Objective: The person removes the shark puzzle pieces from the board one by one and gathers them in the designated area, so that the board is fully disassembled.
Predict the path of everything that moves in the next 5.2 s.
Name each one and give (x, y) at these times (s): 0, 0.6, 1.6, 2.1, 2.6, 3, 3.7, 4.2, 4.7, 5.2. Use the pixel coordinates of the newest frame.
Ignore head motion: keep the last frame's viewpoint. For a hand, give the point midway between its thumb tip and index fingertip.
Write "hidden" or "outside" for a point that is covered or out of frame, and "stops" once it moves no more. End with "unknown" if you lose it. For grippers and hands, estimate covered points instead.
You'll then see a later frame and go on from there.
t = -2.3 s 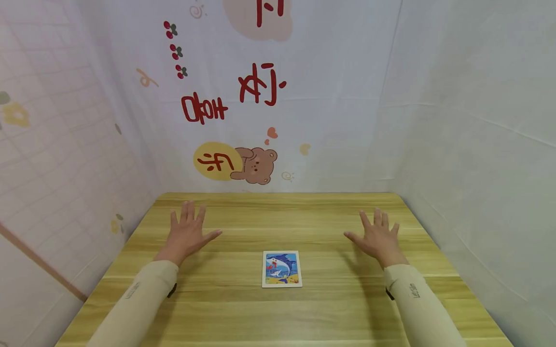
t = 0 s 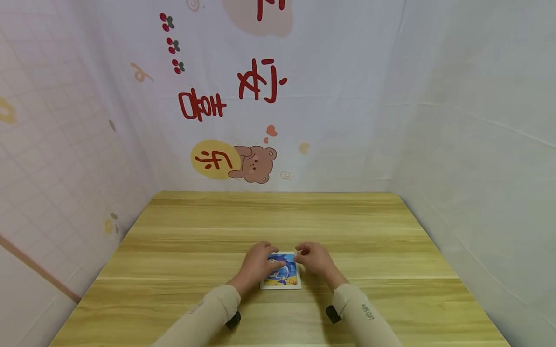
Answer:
light blue puzzle piece: (290, 259) (290, 259) (290, 259) (289, 257) (289, 258) (289, 258) (305, 256) (360, 258) (366, 260) (366, 260)
right hand: (295, 256) (292, 263) (292, 263) (291, 260) (291, 262) (290, 262) (310, 257) (364, 259) (371, 261) (372, 261)

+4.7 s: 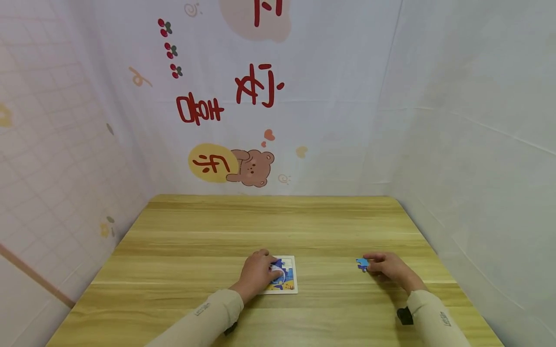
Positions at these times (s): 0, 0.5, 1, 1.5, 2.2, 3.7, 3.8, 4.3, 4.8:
dark blue puzzle piece: (279, 263) (279, 263) (279, 263) (279, 263) (279, 263) (276, 262) (276, 262) (300, 257) (334, 255)
right hand: (368, 265) (368, 265) (358, 256) (301, 257) (284, 269) (279, 264) (279, 264) (303, 260) (338, 260)

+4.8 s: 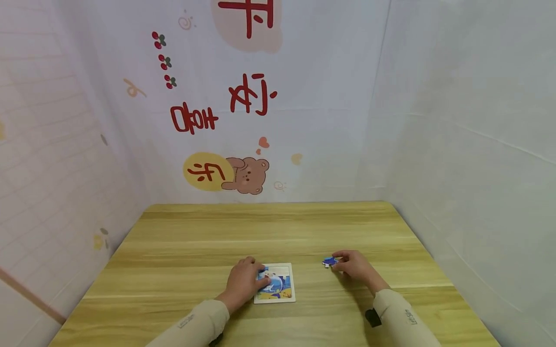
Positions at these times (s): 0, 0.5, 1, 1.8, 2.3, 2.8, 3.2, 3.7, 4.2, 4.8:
dark blue puzzle piece: (329, 261) (339, 266) stops
blue and white corner puzzle piece: (265, 271) (265, 271) (265, 271) (265, 271) (265, 271) (262, 269) (262, 269) (262, 268) (266, 265) (295, 264)
right hand: (334, 265) (343, 270) (346, 269) (290, 262) (268, 272) (265, 275) (264, 272) (264, 269) (269, 265) (299, 265)

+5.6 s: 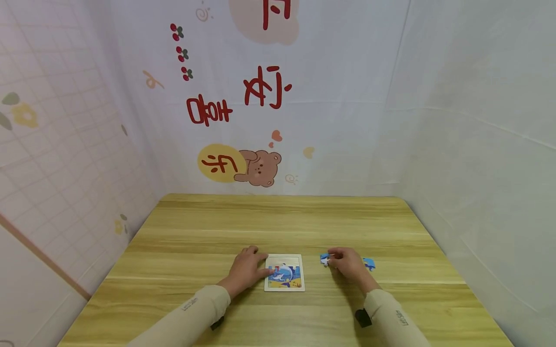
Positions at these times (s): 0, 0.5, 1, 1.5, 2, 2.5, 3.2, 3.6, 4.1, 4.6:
blue puzzle piece with dark stripe: (295, 272) (295, 272) (295, 272) (295, 272) (295, 272) (296, 273) (295, 271) (294, 271) (294, 271) (312, 269)
left hand: (270, 266) (269, 267) (269, 267) (270, 269) (284, 275) (286, 279) (286, 280) (286, 280) (286, 280) (289, 277)
right hand: (330, 259) (334, 260) (325, 259) (306, 263) (297, 272) (295, 276) (295, 276) (294, 274) (297, 271) (316, 268)

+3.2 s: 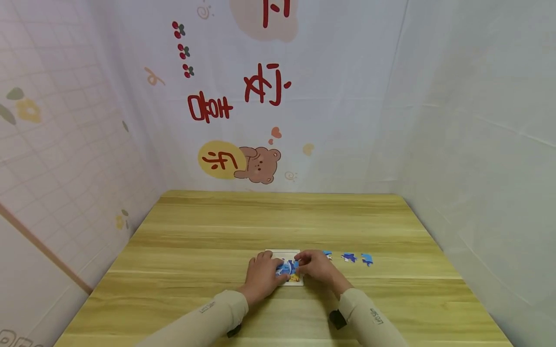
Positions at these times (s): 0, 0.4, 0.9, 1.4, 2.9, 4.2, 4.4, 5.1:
blue puzzle piece with dark stripe: (295, 265) (294, 265) (294, 264) (311, 262) (369, 277) stops
right hand: (295, 269) (294, 268) (297, 264) (316, 261) (375, 273) (294, 262) (290, 263) (287, 268)

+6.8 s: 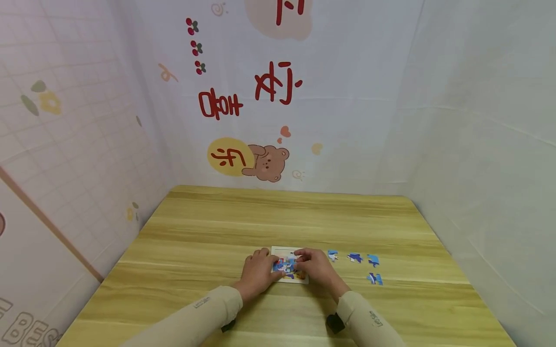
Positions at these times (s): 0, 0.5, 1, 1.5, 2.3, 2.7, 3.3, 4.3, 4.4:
white and sky blue puzzle piece: (291, 262) (311, 263) (338, 272) (357, 270) stops
right hand: (293, 263) (314, 264) (342, 274) (360, 274) (341, 264) (317, 264) (288, 265) (284, 267) (283, 267)

